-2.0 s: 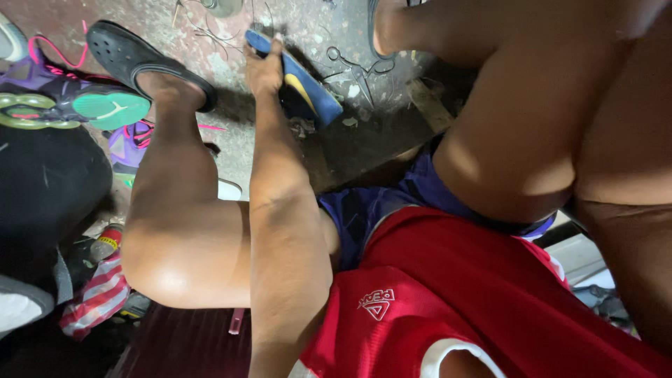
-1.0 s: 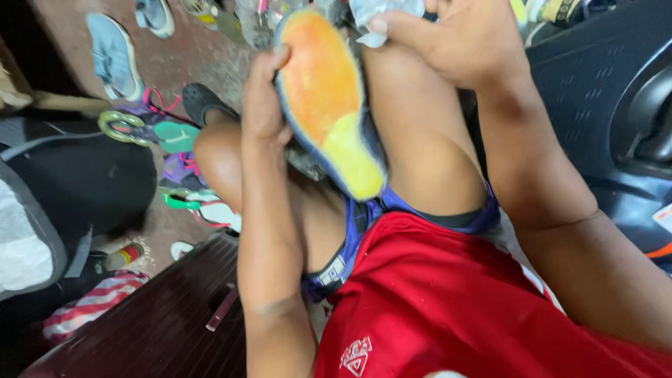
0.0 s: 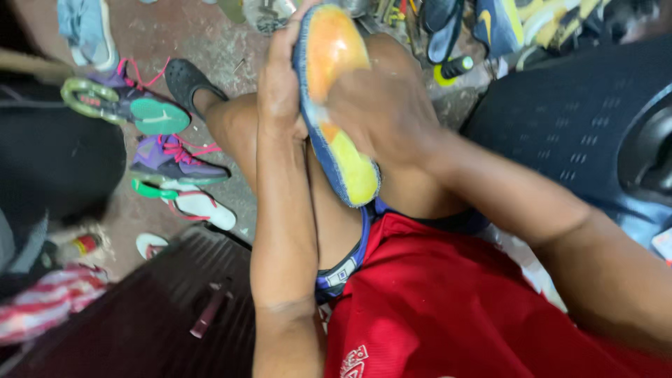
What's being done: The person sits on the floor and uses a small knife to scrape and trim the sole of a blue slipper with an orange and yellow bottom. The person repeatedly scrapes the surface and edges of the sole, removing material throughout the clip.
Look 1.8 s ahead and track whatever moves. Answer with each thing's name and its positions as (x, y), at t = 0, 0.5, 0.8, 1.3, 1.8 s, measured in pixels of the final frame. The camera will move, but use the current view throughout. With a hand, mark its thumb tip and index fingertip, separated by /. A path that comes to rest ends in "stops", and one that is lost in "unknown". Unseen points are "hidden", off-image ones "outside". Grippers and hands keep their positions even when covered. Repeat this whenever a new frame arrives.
blue shoe with orange and yellow sole: (336, 105) (343, 96) (344, 112) (325, 93) (329, 100)
small pale blue cloth: (320, 113) (325, 146) (350, 24) (356, 107) (356, 29)
left hand: (291, 21)/(322, 13) (276, 20)/(323, 4) (315, 28)/outside (257, 13)/outside (246, 26)/outside
right hand: (331, 112)/(328, 102) (337, 128)/(329, 119) (358, 44)/(350, 32) (362, 104)/(357, 91) (337, 28)/(338, 4)

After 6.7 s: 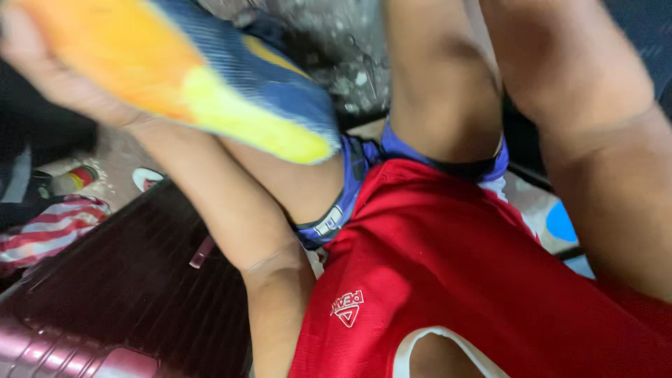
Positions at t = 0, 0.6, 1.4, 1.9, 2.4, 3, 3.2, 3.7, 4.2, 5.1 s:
blue shoe with orange and yellow sole: (194, 79) (187, 106) (158, 55) (209, 64) (312, 57) (324, 62) (326, 60) (327, 52) (320, 51) (306, 53)
dark metal scissors: hidden (363, 87) (352, 69) outside outside outside (366, 35) outside outside outside
left hand: (72, 20)/outside (45, 50)/outside (14, 35)/outside (76, 25)/outside outside outside outside outside outside outside
right hand: (343, 52)/(339, 15) (356, 81)/(359, 71) (360, 79)/(364, 67) outside outside (363, 17)/outside (359, 31)/(384, 9) (368, 3)/outside (359, 1)/outside outside

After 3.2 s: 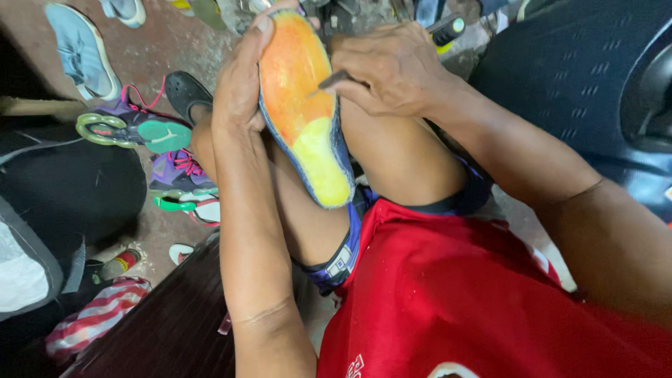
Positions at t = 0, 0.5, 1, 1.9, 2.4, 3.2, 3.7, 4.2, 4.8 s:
blue shoe with orange and yellow sole: (304, 107) (304, 100) (298, 100) (286, 104) (294, 103) (295, 103) hidden hidden hidden
dark metal scissors: (333, 81) (323, 21) (317, 48) (300, 14) (312, 18) (319, 74) (285, 33) (293, 65) (314, 104)
left hand: (262, 16)/(294, 10) (261, 15)/(291, 11) (246, 9)/(279, 8) (231, 5)/(265, 9) (239, 1)/(276, 9) (244, 14)/(265, 26) unknown
right hand: (327, 78)/(346, 56) (333, 53)/(347, 35) (323, 53)/(334, 35) (331, 23)/(340, 11) (310, 47)/(321, 17) (314, 77)/(324, 52) (318, 82)/(325, 59) (312, 58)/(316, 36) (321, 98)/(326, 79)

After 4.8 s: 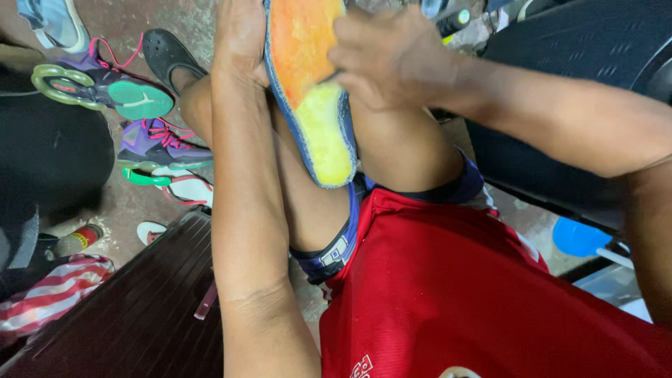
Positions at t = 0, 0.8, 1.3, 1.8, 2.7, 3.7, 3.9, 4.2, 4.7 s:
dark metal scissors: (331, 78) (325, 31) (298, 15) (316, 43) (315, 35) (311, 33) (311, 37) (302, 6) hidden
right hand: (337, 71)/(346, 51) (346, 54)/(335, 36) (327, 45)/(318, 22) (329, 70)/(333, 48) (337, 55)/(338, 36) (331, 53)/(331, 36) (336, 70)/(342, 55) (342, 71)/(346, 54) (328, 28)/(333, 7)

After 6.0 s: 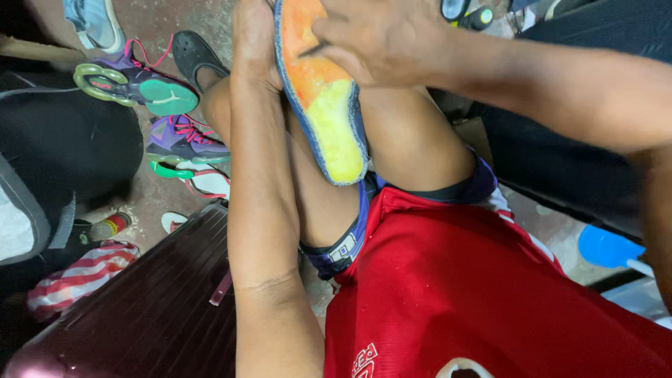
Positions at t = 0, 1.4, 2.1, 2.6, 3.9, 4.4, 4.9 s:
dark metal scissors: (314, 49) (318, 62) (329, 72) (319, 62) hidden (330, 10) hidden
right hand: (323, 50)/(323, 29) (336, 71)/(337, 51) (350, 73)/(353, 55) (343, 80)/(346, 62) (352, 73)/(354, 59) (352, 45)/(351, 32) unknown

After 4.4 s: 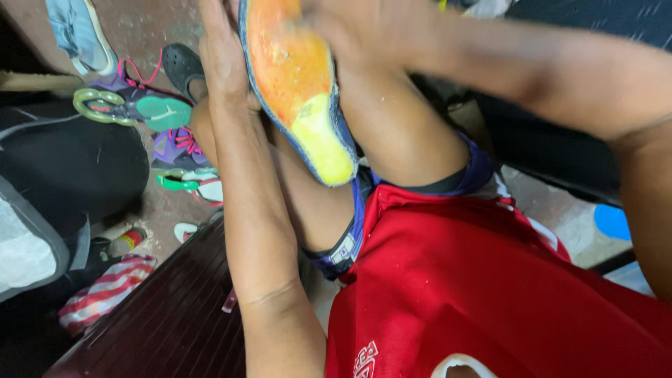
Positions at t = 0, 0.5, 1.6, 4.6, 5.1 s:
dark metal scissors: (302, 21) hidden (322, 92) (300, 18) hidden
left hand: outside/(249, 12) (204, 3)/(250, 16) outside/(258, 17) (219, 2)/(258, 33) (220, 0)/(258, 31)

